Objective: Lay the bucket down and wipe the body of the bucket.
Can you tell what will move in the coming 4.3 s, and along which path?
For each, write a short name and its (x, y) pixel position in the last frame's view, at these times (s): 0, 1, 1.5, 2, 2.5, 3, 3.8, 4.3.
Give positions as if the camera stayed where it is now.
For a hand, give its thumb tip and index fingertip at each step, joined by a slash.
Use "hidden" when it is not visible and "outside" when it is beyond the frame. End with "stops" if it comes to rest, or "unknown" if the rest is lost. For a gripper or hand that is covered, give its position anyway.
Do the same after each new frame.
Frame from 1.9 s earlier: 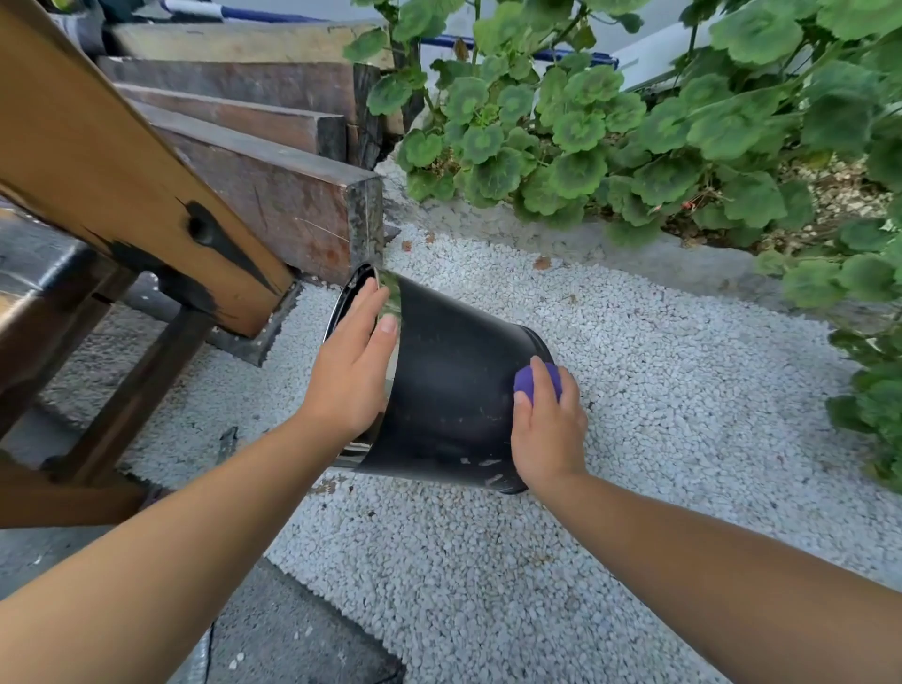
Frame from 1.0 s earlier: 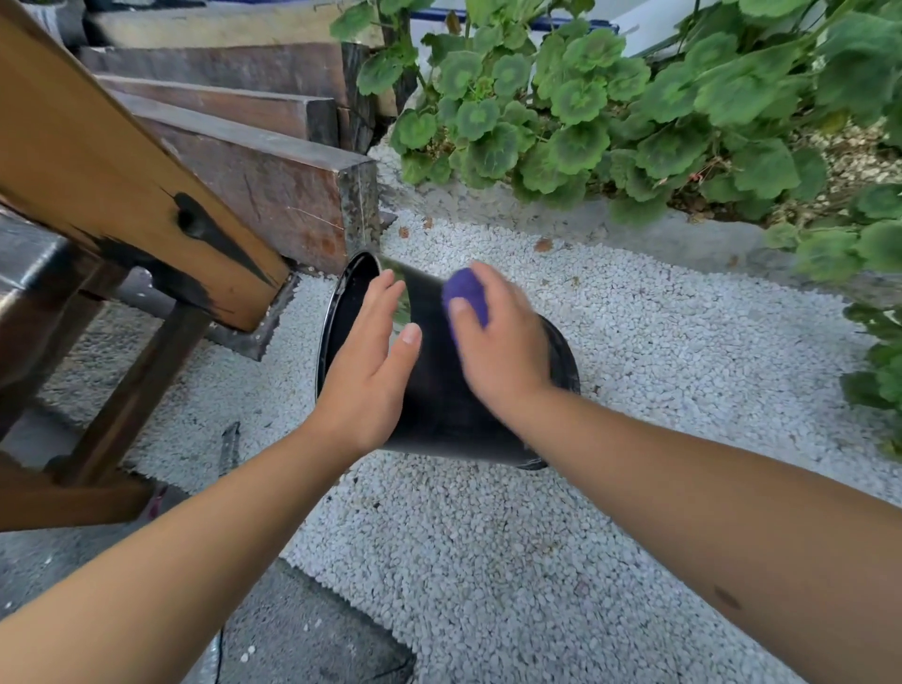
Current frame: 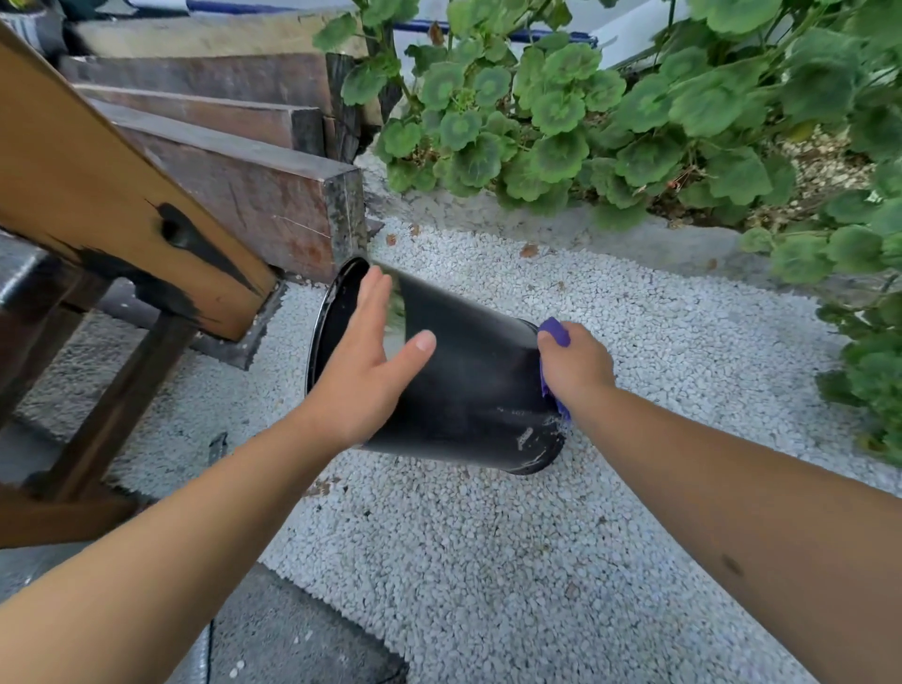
black bucket with silver rim: (437, 374) (440, 388) (435, 380) (457, 376) (436, 376) (436, 372) (429, 374) (432, 379)
purple towel: (552, 353) (414, 321) (526, 323) (385, 301) (517, 306) (459, 300) (538, 314) (518, 275)
left hand: (430, 335)/(388, 268) (386, 313)/(375, 288) (372, 301)/(373, 279) (353, 290)/(384, 297) (357, 293)/(365, 278) (380, 280)/(379, 267) (335, 292)/(328, 271) (357, 325)/(308, 274)
right hand: (548, 332)/(549, 338) (396, 338)/(398, 298) (518, 325)/(528, 299) (362, 327)/(352, 291) (508, 316)/(518, 286) (453, 308)/(457, 277) (531, 314)/(549, 295) (520, 262)/(526, 258)

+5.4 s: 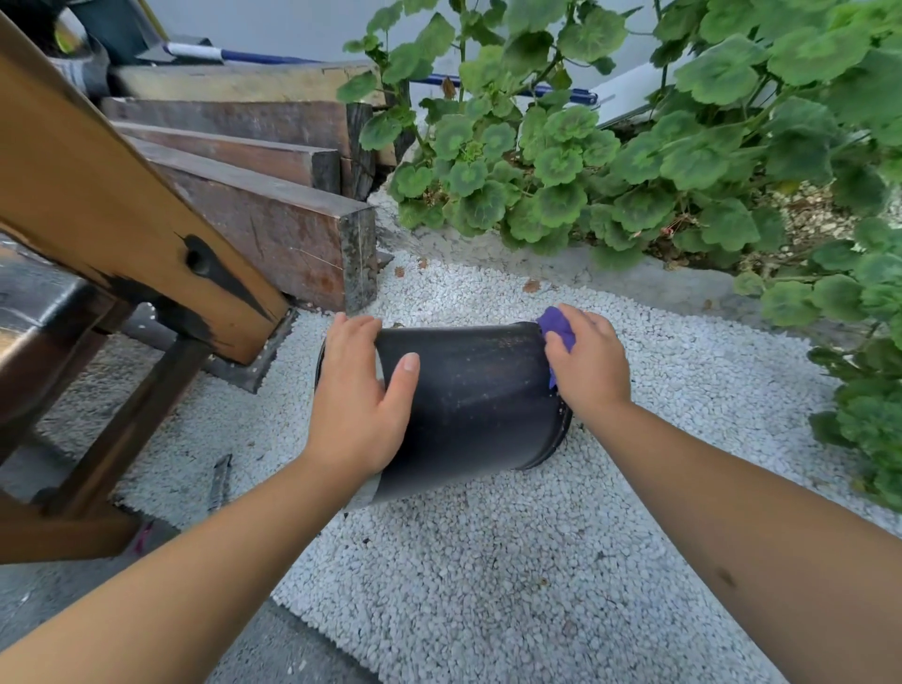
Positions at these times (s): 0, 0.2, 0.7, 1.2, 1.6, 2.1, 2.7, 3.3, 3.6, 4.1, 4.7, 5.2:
purple towel: (555, 331) (582, 335) (403, 324) (541, 307) (542, 289) (458, 356) (461, 355) (485, 346) (453, 363) (543, 357) (515, 346) (546, 410)
left hand: (406, 354)/(375, 320) (414, 350)/(380, 317) (405, 346)/(385, 314) (415, 331)/(389, 299) (376, 353)/(367, 327) (392, 345)/(389, 330) (391, 349)/(388, 334) (402, 326)/(404, 319) (381, 322)/(383, 316) (433, 420)/(375, 337) (380, 340)/(366, 314) (403, 329)/(378, 312)
right hand: (554, 333)/(561, 305) (585, 337)/(599, 308) (394, 339)/(402, 297) (533, 311)/(541, 296) (526, 277)/(549, 252) (466, 328)/(469, 329) (454, 365)/(452, 335) (487, 335)/(467, 303) (453, 372)/(453, 346) (545, 347)/(546, 334) (518, 344)/(517, 324) (546, 412)/(555, 406)

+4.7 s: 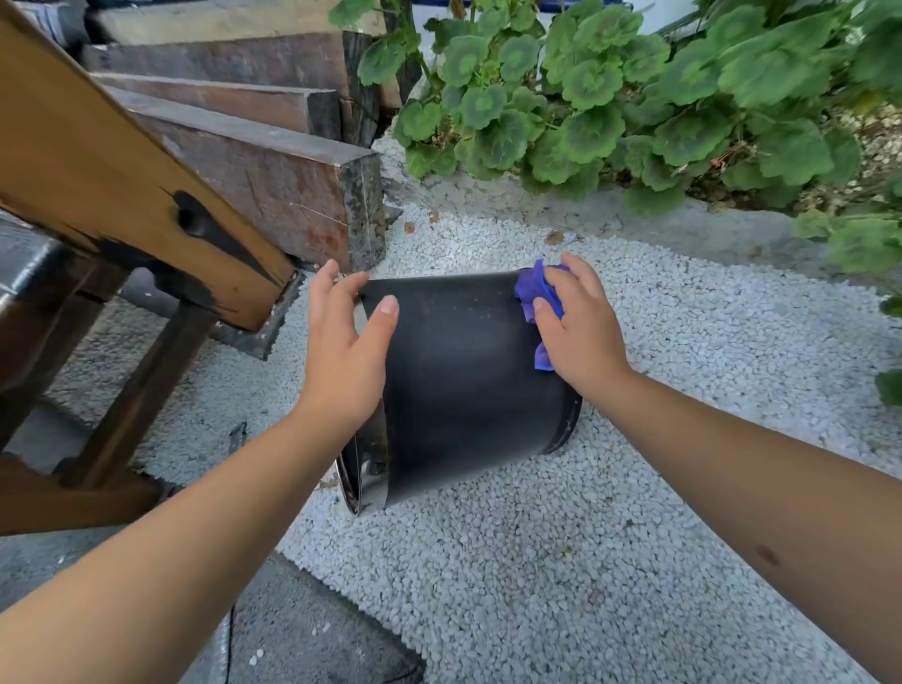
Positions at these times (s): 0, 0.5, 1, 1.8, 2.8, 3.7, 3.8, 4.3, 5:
black bucket with silver rim: (451, 378) (456, 383) (455, 360) (466, 380) (424, 358) (437, 369) (440, 369) (444, 363) (435, 378)
purple towel: (538, 303) (573, 373) (569, 370) (576, 414) (554, 377) (557, 316) (563, 324) (548, 399) (541, 342)
left hand: (386, 299)/(369, 270) (411, 285)/(383, 267) (431, 377)/(399, 299) (489, 318)/(460, 285) (403, 364)/(355, 276) (394, 287)/(382, 270) (407, 285)/(392, 268) (362, 272)/(353, 240) (396, 303)/(380, 267)
right hand: (542, 301)/(540, 278) (573, 375)/(582, 369) (572, 346)/(576, 344) (577, 388)/(574, 389) (547, 353)/(554, 339) (552, 289)/(548, 282) (559, 307)/(557, 293) (545, 400)/(570, 366) (538, 332)/(533, 317)

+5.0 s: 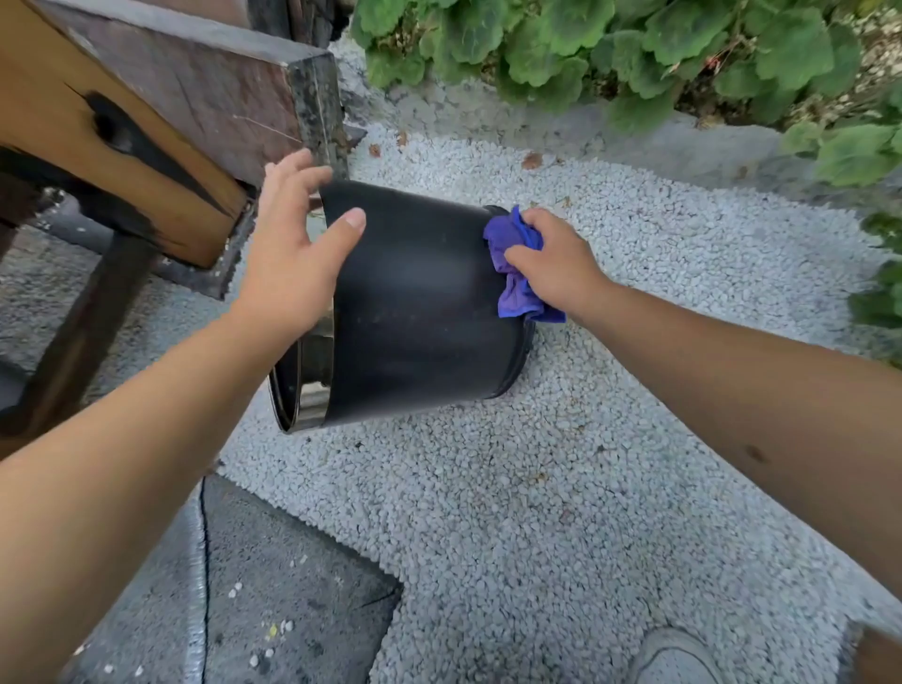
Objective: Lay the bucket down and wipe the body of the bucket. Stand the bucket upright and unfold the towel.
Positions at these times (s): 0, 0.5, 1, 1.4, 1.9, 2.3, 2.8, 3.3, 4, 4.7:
black bucket with silver rim: (402, 305) (407, 291) (386, 327) (389, 322) (393, 293) (395, 283) (445, 283) (478, 267) (435, 212) (429, 188)
purple towel: (516, 268) (519, 369) (515, 287) (511, 273) (536, 320) (492, 421) (426, 429) (574, 399) (583, 206) (445, 332)
left hand: (353, 214)/(334, 175) (380, 243)/(341, 171) (273, 192)/(264, 159) (321, 247)/(305, 207) (355, 147)/(336, 189) (354, 131)/(336, 179) (475, 120)/(455, 132) (368, 212)/(379, 206) (296, 249)/(302, 233) (386, 322)/(407, 313)
right hand: (512, 257)/(507, 240) (517, 358)/(532, 324) (497, 266)/(502, 261) (496, 253)/(502, 251) (536, 303)/(535, 298) (482, 418)/(496, 381) (447, 456)/(394, 307) (576, 428)/(540, 318) (549, 196)/(532, 141) (422, 362)/(452, 225)

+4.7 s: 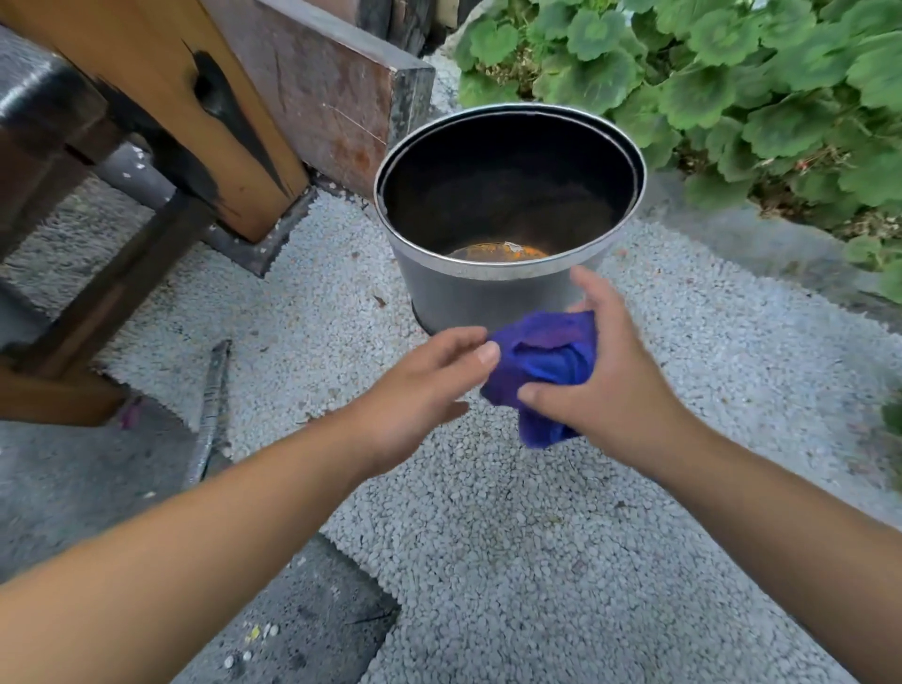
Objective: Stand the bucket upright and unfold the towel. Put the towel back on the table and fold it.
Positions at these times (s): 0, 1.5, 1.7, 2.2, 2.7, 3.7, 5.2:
purple towel: (543, 369) (515, 384) (548, 382) (548, 352) outside hidden hidden
left hand: (496, 351)/(499, 341) (455, 407)/(495, 341) (475, 388)/(512, 352) (499, 298)/(526, 292) outside unknown
right hand: (517, 395)/(568, 267) (556, 368)/(526, 354) (581, 343)/(549, 335) (581, 377)/(584, 350) unknown

